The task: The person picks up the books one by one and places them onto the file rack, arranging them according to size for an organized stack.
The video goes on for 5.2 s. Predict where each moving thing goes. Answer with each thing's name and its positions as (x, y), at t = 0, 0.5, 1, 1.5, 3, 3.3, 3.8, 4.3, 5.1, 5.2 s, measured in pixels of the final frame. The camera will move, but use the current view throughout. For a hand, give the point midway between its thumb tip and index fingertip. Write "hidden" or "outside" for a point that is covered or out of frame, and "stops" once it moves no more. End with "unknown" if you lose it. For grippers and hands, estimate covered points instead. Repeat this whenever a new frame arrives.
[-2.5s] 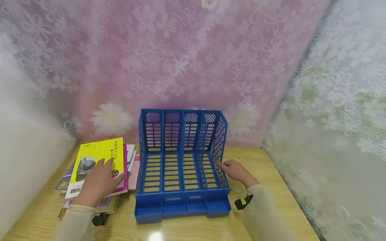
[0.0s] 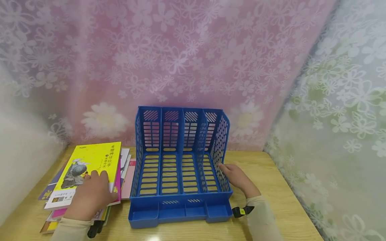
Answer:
yellow book: (86, 173) (87, 172) (86, 173) (91, 166) (94, 164) (103, 148) (93, 129) (97, 133) (84, 143) (85, 143)
left hand: (116, 189) (116, 189) (117, 178) (111, 182) (112, 174) (104, 159) (86, 143) (86, 149) (91, 153) (92, 152)
right hand: (223, 168) (229, 173) (226, 175) stops

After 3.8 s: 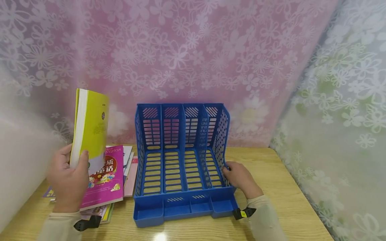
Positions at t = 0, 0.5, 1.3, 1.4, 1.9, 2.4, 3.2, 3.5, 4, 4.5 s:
yellow book: (91, 131) (95, 134) (84, 146) (84, 146) (86, 145) (99, 147) (94, 148) (85, 150) (86, 150) (88, 149)
left hand: (85, 146) (86, 151) (91, 156) (92, 154) (95, 154) (107, 159) (101, 162) (96, 160) stops

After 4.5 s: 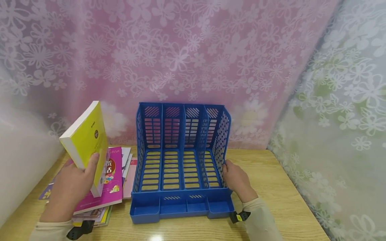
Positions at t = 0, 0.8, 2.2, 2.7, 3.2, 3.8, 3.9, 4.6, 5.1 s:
yellow book: (89, 145) (72, 137) (125, 140) (149, 140) (157, 146) (159, 152) (159, 152) (163, 151) (162, 145)
left hand: (98, 157) (85, 144) (130, 147) (154, 148) (162, 156) (167, 167) (168, 167) (159, 151) (160, 147)

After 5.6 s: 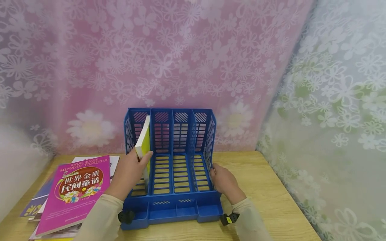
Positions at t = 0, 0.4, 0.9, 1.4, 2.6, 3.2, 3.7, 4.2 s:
yellow book: (145, 148) (144, 149) (131, 155) stops
left hand: (152, 151) (148, 160) (132, 167) (130, 169) (130, 183) (107, 184) (107, 189) unknown

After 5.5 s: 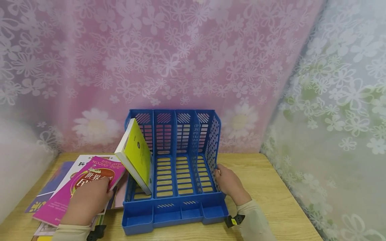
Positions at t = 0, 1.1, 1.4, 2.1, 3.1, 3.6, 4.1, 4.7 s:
magenta book: (82, 189) (83, 190) (82, 189) (93, 155) (95, 163) stops
left hand: (116, 191) (117, 187) (114, 187) (98, 151) (102, 168) (97, 167) (99, 166) (101, 165)

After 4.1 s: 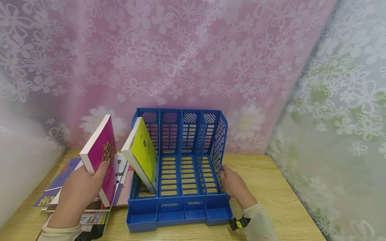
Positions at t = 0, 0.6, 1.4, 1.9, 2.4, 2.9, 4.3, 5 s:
magenta book: (101, 158) (102, 158) (104, 157) (108, 157) (105, 155) (104, 146) (122, 145) (114, 141)
left hand: (106, 164) (108, 163) (112, 164) (115, 162) (107, 164) (108, 158) (132, 155) (122, 154)

